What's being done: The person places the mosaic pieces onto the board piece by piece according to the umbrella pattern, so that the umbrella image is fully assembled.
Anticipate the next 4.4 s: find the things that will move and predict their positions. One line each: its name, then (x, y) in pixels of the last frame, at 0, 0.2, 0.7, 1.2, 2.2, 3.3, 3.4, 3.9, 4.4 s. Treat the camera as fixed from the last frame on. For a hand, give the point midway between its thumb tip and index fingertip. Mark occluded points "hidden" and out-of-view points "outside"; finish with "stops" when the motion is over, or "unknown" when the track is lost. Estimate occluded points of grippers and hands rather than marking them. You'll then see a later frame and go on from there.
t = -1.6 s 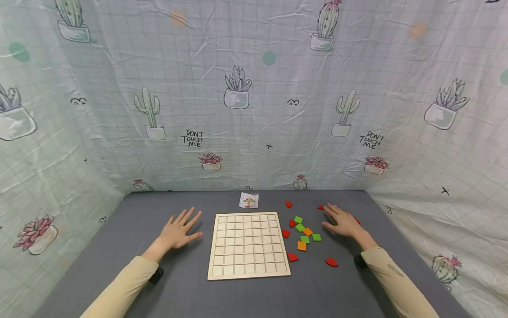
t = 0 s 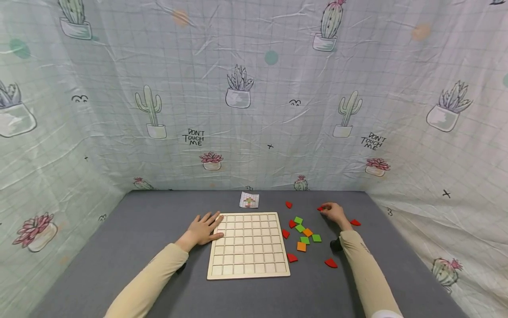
red triangle mosaic piece: (320, 211) (319, 211) (317, 214) (317, 213) (291, 217) (254, 227) (251, 226) stops

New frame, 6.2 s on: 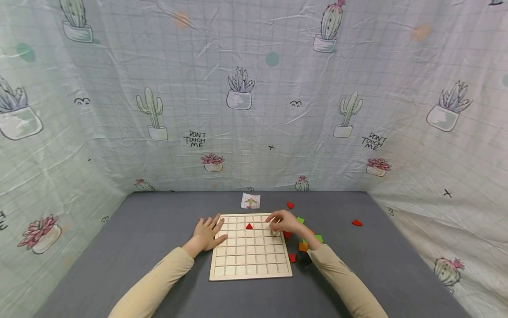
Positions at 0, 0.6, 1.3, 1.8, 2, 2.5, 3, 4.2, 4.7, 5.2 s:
red quarter-circle mosaic piece: (291, 205) (291, 205) (291, 205) (289, 205) (289, 206) (289, 207) (289, 208) (288, 208) (280, 211) (269, 217)
right hand: (267, 225) (288, 214) (294, 204) (291, 207) (290, 209) (288, 209) (289, 211) (288, 210) (280, 214) (269, 220)

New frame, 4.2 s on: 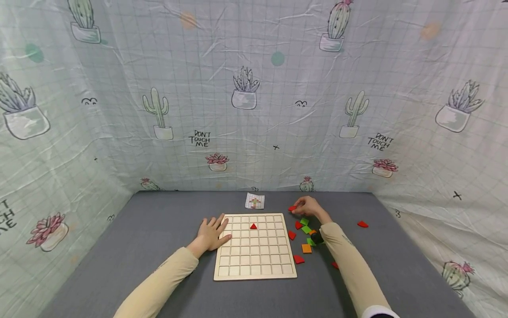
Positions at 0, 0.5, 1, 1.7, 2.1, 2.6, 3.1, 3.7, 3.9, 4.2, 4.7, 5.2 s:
red quarter-circle mosaic piece: (293, 208) (285, 211) (273, 217) (254, 228) (246, 230) stops
right hand: (292, 211) (284, 214) (274, 221) (254, 230) (246, 233) (244, 235) (244, 236) (244, 235) (246, 233) (248, 231) (263, 235) (288, 242)

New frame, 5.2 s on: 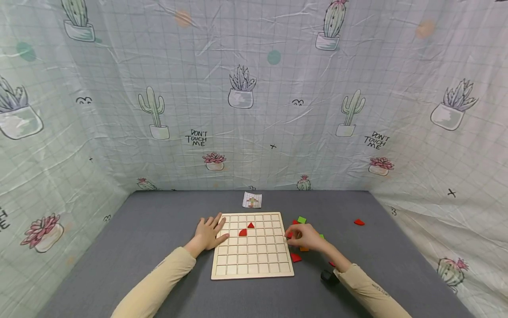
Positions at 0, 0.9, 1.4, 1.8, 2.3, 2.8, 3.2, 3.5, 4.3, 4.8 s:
green square mosaic piece: (322, 236) (322, 236) (322, 236) (320, 238) (320, 237) (319, 237) (312, 237) (304, 239) (276, 236) (266, 234)
right hand: (285, 241) (317, 237) (322, 241) (322, 241) (322, 240) (321, 239) (315, 239) (306, 240) (278, 238) (268, 236)

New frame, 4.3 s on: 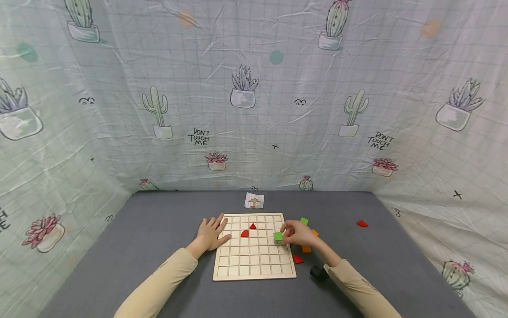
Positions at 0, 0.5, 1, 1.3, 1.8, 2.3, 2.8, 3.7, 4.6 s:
green square mosaic piece: (279, 237) (268, 235) (258, 234) (255, 233) stops
right hand: (281, 239) (270, 238) (260, 236) (256, 235) (255, 234) (255, 234) (255, 235) (261, 231) (304, 237)

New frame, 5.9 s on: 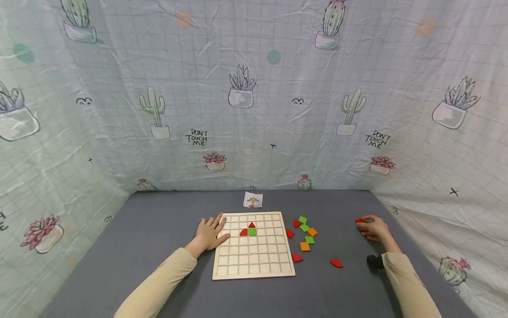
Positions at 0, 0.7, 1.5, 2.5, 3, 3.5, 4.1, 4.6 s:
red quarter-circle mosaic piece: (360, 221) (355, 223) (351, 226) (333, 224) (312, 224) (290, 227) (272, 231) (263, 233)
right hand: (359, 223) (356, 226) (350, 228) (330, 225) (310, 227) (287, 231) (270, 235) (262, 236)

